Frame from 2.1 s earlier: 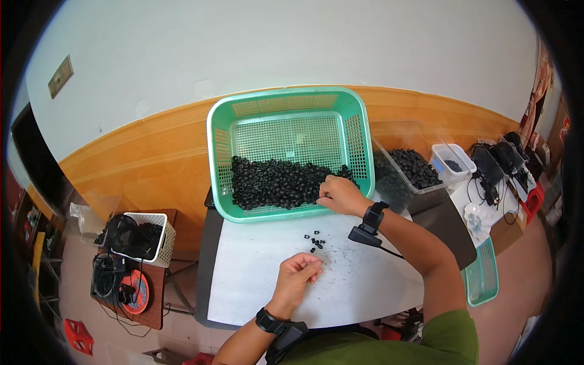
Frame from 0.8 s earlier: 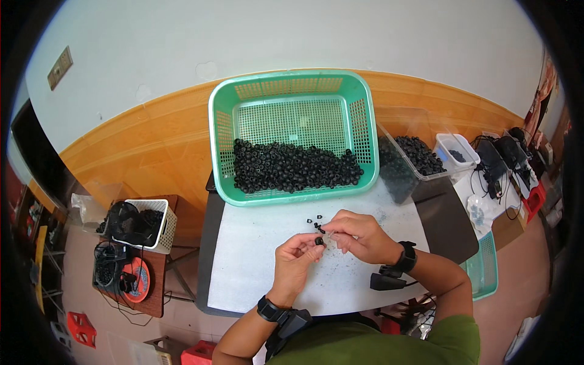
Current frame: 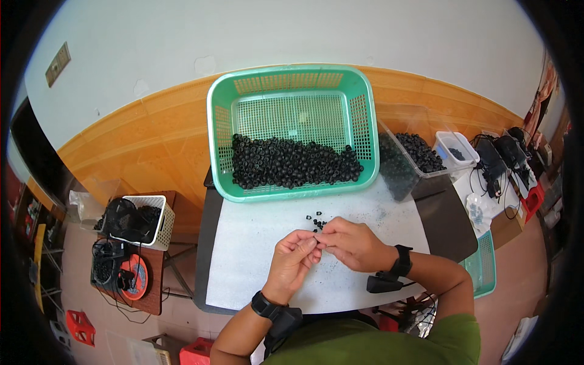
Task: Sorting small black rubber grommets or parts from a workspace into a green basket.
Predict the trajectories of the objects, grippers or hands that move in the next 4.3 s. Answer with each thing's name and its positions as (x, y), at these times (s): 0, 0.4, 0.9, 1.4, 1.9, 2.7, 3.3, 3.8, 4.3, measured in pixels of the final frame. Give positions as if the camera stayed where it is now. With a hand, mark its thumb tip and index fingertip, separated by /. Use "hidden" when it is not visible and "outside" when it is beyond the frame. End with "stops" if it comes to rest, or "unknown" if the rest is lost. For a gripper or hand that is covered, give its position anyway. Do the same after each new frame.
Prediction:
round black plastic cap: (304, 231) (297, 227) (321, 239) (323, 241) (327, 244) hidden hidden hidden hidden
left hand: (313, 241)/(317, 236) (292, 229)/(297, 229) (316, 242)/(318, 237) (323, 246)/(322, 240) (325, 247)/(324, 243) (305, 237)/(309, 239) (304, 235)/(307, 238) (303, 234)/(305, 235) (314, 240)/(313, 231)
right hand: (332, 245)/(321, 238) (329, 225)/(326, 222) (329, 238)/(331, 234) (334, 243)/(337, 241) (335, 252)/(337, 244) (401, 182)/(409, 170) (332, 186)/(331, 182) (308, 183)/(305, 178) (321, 238)/(314, 234)

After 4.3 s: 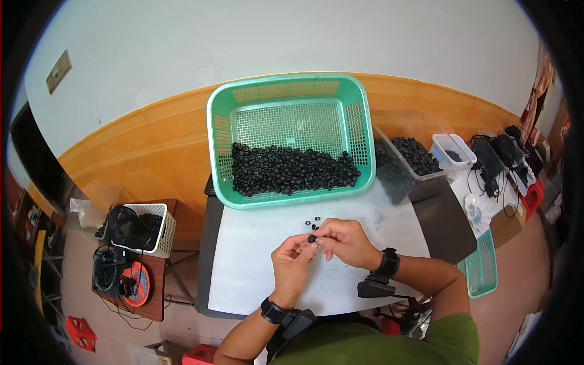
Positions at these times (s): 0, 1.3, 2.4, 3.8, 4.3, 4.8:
round black plastic cap: (312, 239) (324, 249) (327, 251) (325, 248) (327, 251) (330, 263)
left hand: (314, 244)/(313, 235) (322, 253)/(327, 245) (327, 254)/(331, 249) (327, 252)/(329, 246) (325, 253)/(330, 250) (327, 264)/(332, 260)
right hand: (320, 242)/(313, 238) (378, 221)/(377, 223) (336, 253)/(330, 248) (333, 247)/(331, 242) (330, 259)/(329, 247) (331, 271)/(339, 259)

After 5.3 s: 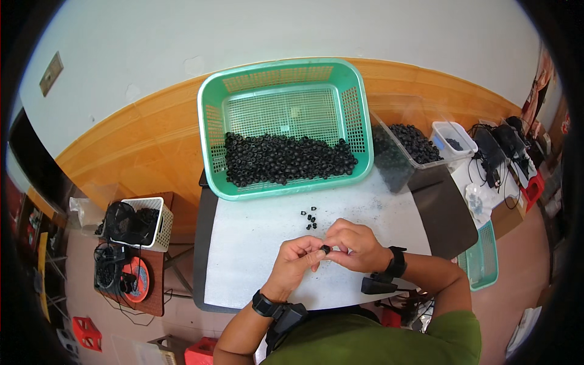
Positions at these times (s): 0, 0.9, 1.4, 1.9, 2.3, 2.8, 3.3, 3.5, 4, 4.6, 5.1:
round black plastic cap: hidden hidden hidden (304, 214) (310, 232) (290, 233) (295, 240) (297, 239) (301, 243) (330, 245) (328, 246)
small black square insert: (315, 225) (315, 225) (315, 225) (315, 225) (315, 225) (315, 225) (314, 223) (330, 223) (332, 217) stops
left hand: (322, 251)/(329, 246) (341, 261)/(346, 259) (314, 236)/(318, 239) (298, 228)/(304, 222) (312, 235)/(313, 225) (297, 238)/(294, 229) (296, 242)/(297, 236) (298, 243)/(299, 236) (301, 247)/(303, 240) (329, 249)/(331, 243) (330, 250)/(329, 243)
right hand: (325, 256)/(328, 246) (418, 143)/(420, 131) (289, 180)/(287, 176) (313, 219)/(307, 210) (318, 235)/(308, 227) (331, 220)/(327, 216) (319, 226)/(318, 222) (336, 225)/(336, 221) (382, 208)/(383, 207) (347, 233)/(346, 231) (336, 246)/(333, 243)

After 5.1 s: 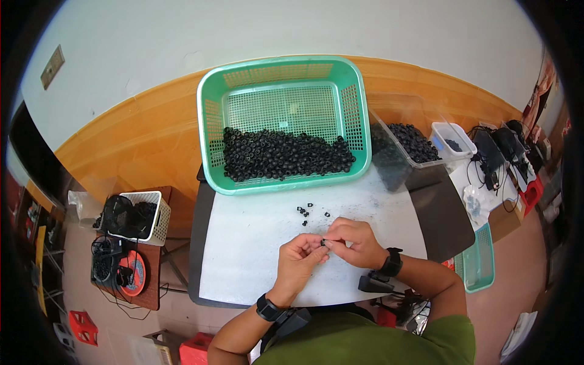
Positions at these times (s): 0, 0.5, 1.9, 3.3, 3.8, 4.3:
small black square insert: (328, 214) (328, 214) (321, 238) hidden hidden hidden
right hand: (331, 244)/(329, 240) (332, 218)/(331, 213) (326, 239)/(324, 235) (327, 250)/(323, 241) stops

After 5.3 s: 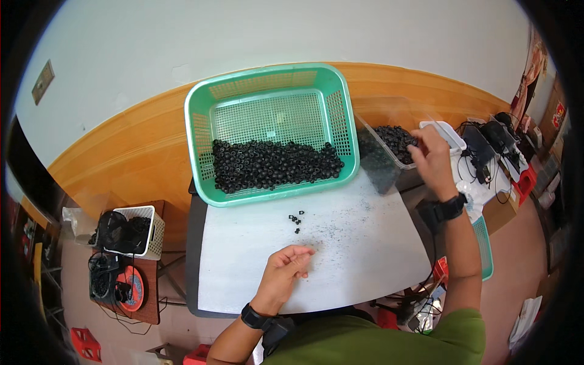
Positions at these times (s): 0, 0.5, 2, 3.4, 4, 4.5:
round black plastic cap: hidden hidden (315, 260) (324, 257) (313, 257) (294, 257)
small black square insert: (297, 231) (297, 231) (297, 231) (297, 231) (297, 231) (302, 242)
left hand: (307, 255)/(313, 252) (285, 248)/(291, 247) (315, 263)/(313, 259) (325, 262)/(323, 256) (318, 262)/(314, 259) (294, 261)/(292, 256)
right hand: (415, 148)/(416, 135) (307, 182)/(306, 180) (371, 213)/(370, 213) (336, 254)/(336, 251) (328, 262)/(318, 254) (307, 233)/(298, 229)

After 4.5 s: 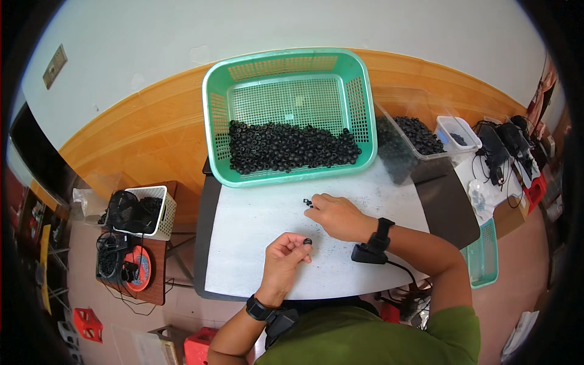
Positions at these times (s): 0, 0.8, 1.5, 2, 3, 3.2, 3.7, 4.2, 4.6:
round black plastic cap: (308, 242) (323, 249) (333, 247) (335, 250) (342, 255) (341, 255) hidden hidden hidden
small black square insert: (315, 225) (325, 245) (336, 245) (344, 239) hidden hidden hidden hidden hidden
left hand: (307, 245)/(305, 240) (324, 255)/(323, 248) (333, 253)/(331, 246) (335, 255)/(333, 248) (339, 258)/(338, 254) (338, 258)/(338, 254) (321, 243)/(323, 239) (286, 226)/(290, 227) (292, 229)/(296, 230)
right hand: (322, 218)/(313, 213) (333, 247)/(326, 244) (343, 251)/(341, 244) (348, 245)/(342, 240) (346, 263)/(343, 249) (344, 259)/(345, 250) (425, 173)/(428, 161) (349, 187)/(350, 183) (337, 155)/(337, 155)

